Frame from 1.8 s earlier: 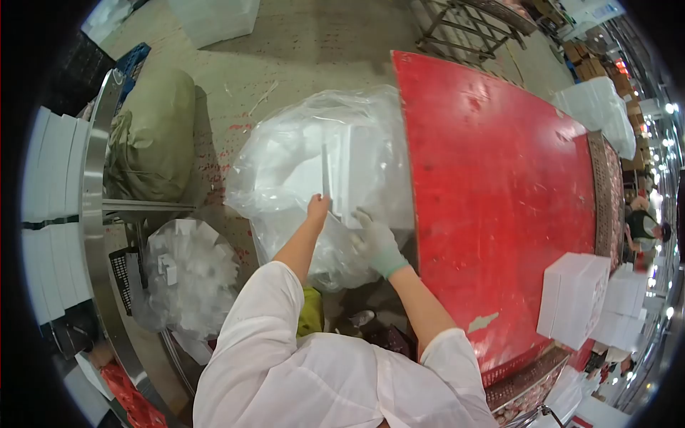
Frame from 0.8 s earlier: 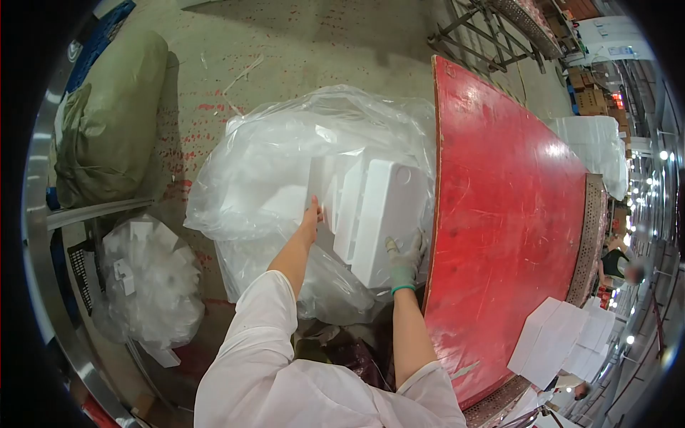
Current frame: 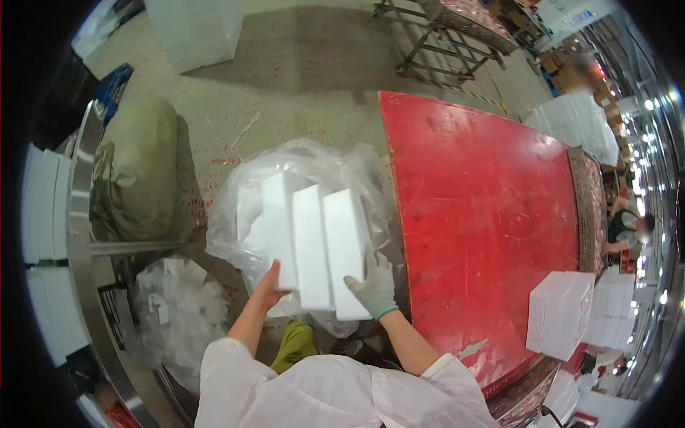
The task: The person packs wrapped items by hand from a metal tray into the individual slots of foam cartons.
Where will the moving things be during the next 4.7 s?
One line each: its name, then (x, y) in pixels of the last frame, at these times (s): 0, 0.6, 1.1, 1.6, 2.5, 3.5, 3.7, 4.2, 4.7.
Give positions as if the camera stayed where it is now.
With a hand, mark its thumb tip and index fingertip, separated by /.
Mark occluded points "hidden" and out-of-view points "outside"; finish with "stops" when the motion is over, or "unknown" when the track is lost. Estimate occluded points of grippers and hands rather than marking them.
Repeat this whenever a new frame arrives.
white slotted foam carton: (280, 230) (627, 95) (539, 270) (522, 302) (495, 344) (487, 376) (489, 376) (477, 392) (474, 395)
stack of two white foam cartons: (332, 251) (507, 246) (488, 295) (508, 285) stops
left hand: (275, 260)/(286, 264) outside/(425, 331) (504, 312)/(548, 299) unknown
right hand: (350, 280)/(373, 249) (487, 355)/(506, 299) (473, 326)/(474, 319) unknown

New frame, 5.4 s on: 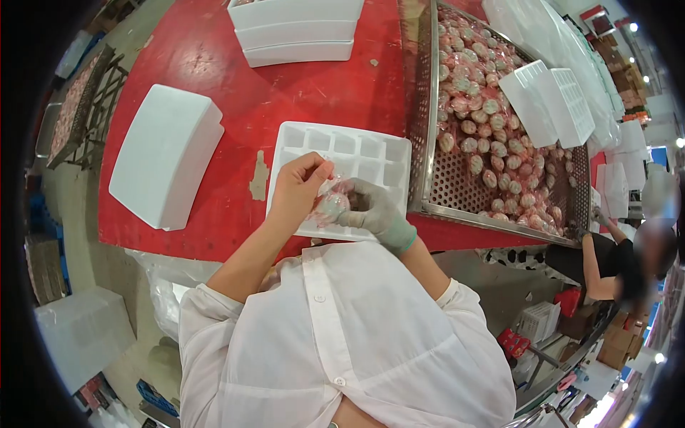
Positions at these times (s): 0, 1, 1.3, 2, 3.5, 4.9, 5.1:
white slotted foam carton: (340, 177) (340, 177) (343, 177) (329, 170) (314, 165) (323, 172) (325, 172)
egg-shaped item in red-printed wrapper: (333, 203) (286, 135) (288, 138) (273, 139) stops
egg-shaped item in red-printed wrapper: hidden hidden hidden (486, 147) (339, 192) (295, 140) (297, 138)
left hand: (331, 167)/(327, 182) (286, 163)/(285, 155) (307, 207)/(308, 183) (302, 204)/(304, 197) (323, 167)/(322, 170) (317, 195)/(319, 174) (317, 193)/(324, 174)
right hand: (340, 220)/(336, 191) (286, 137)/(290, 122) (290, 138)/(291, 132) (477, 149)/(482, 147) (344, 206)/(338, 175) (285, 139)/(289, 135) (304, 139)/(302, 134)

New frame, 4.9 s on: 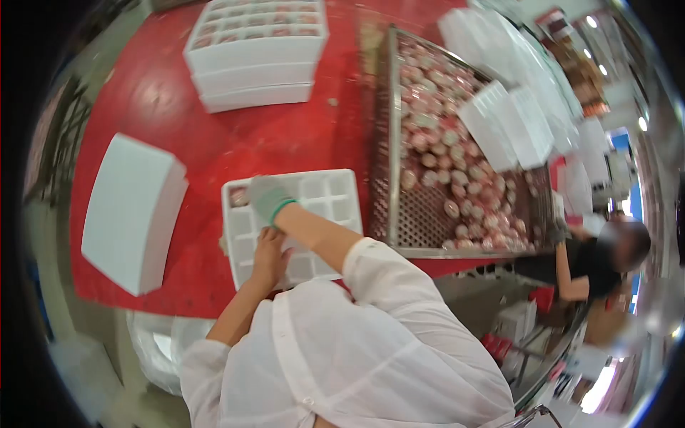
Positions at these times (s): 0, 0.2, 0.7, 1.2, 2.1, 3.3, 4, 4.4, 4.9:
egg-shaped item in red-printed wrapper: hidden hidden (404, 176) (392, 205) (325, 254) (293, 194) stops
left hand: (290, 251)/(289, 231) (290, 251)/(295, 232) (288, 251)/(296, 232) (341, 234)/(336, 203) (308, 223)/(307, 230) (296, 221)/(289, 205) (297, 235)/(295, 215) stops
right hand: (251, 196)/(255, 190) (272, 199)/(268, 193) (400, 177)/(411, 171) (397, 220)/(403, 193) (332, 273)/(325, 239) (292, 199)/(297, 183) (281, 197)/(283, 192) (418, 157)/(422, 156) (399, 163)/(401, 164)

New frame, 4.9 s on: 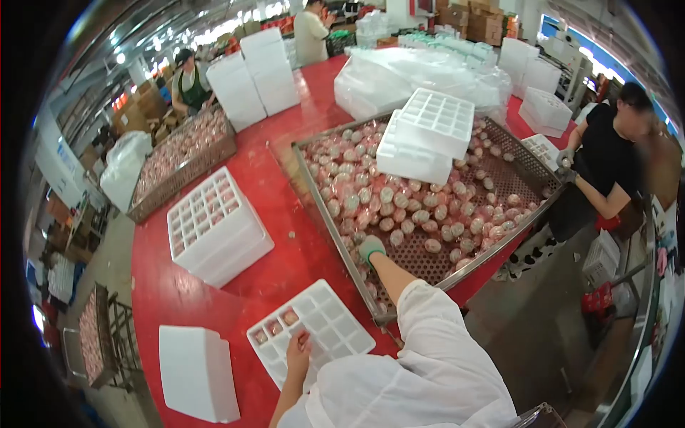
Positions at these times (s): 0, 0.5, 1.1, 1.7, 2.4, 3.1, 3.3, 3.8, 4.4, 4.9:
egg-shaped item in red-printed wrapper: (364, 250) (332, 309) (302, 338) (303, 350) (313, 335) (306, 305) stops
egg-shaped item in red-printed wrapper: hidden hidden hidden hidden hidden hidden hidden hidden (395, 235) (355, 277)
left hand: (311, 345)/(304, 332) (331, 327)/(319, 308) (277, 343)/(281, 341) (270, 338)/(274, 342) (292, 331)/(298, 330) (314, 329)/(306, 319) (315, 332)/(302, 318) (319, 332)/(306, 315) (320, 336)/(309, 317) (326, 322)/(316, 306)
right hand: (357, 247)/(362, 245) (330, 312)/(335, 303) (304, 356)/(297, 331) (297, 366)/(292, 348) (302, 352)/(298, 333) (302, 308)/(301, 296) (300, 310)/(300, 301) (303, 307)/(304, 303) (385, 251)/(392, 232) (357, 289)/(352, 261)

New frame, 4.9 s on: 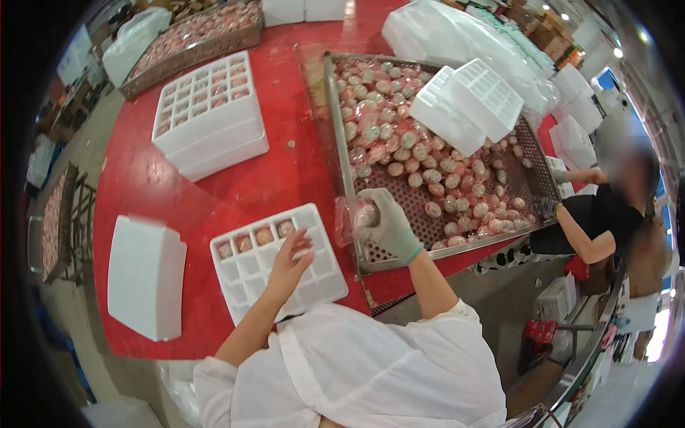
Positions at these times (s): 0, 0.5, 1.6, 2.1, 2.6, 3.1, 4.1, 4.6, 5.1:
egg-shaped item in red-printed wrapper: (363, 215) (304, 262) (310, 246) (303, 221) stops
egg-shaped item in red-printed wrapper: hidden hidden hidden hidden hidden hidden (405, 197) (299, 262) (266, 278)
left hand: (312, 256)/(305, 233) (283, 253)/(289, 252) (295, 254)/(297, 246) (302, 245)/(302, 235) (307, 256)/(299, 232) (307, 256)/(296, 232) (310, 259)/(309, 238) (306, 284)/(291, 252) (246, 266)/(248, 268)
right hand: (360, 229)/(366, 196) (306, 275)/(301, 249) (304, 252)/(311, 236) (303, 220)/(305, 209) (300, 225)/(306, 211) (298, 234)/(303, 222) (404, 204)/(402, 192) (301, 276)/(297, 248) (268, 298)/(267, 274)

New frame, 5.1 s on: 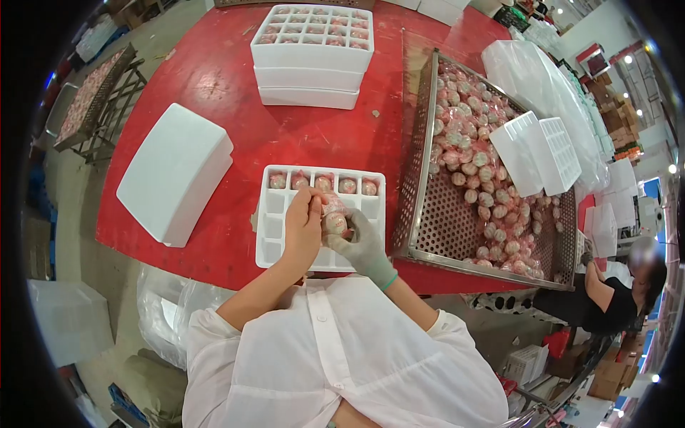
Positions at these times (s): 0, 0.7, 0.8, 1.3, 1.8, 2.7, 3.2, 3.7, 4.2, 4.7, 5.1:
egg-shaped item in red-printed wrapper: (334, 221) (325, 230) (323, 233) (320, 227) (295, 231) (274, 202) stops
egg-shaped item in red-printed wrapper: hidden hidden hidden hidden hidden hidden hidden (415, 199) (446, 204) (351, 229) (316, 243)
left hand: (322, 201)/(324, 203) (312, 195)/(311, 208) (315, 196)/(315, 209) (315, 223)/(317, 217) (285, 233)/(286, 222) (262, 229)/(256, 213) (264, 227)/(260, 213) (263, 228)/(259, 213) (266, 221)/(261, 208) (342, 225)/(340, 216) (309, 242)/(306, 232)
right hand: (328, 241)/(334, 218) (327, 243)/(323, 219) (328, 245)/(321, 221) (322, 238)/(327, 218) (292, 237)/(299, 223) (272, 208)/(273, 204) (401, 173)/(399, 169) (410, 211)/(413, 205) (448, 208)/(450, 196) (350, 235)/(344, 217) (323, 254)/(314, 229)

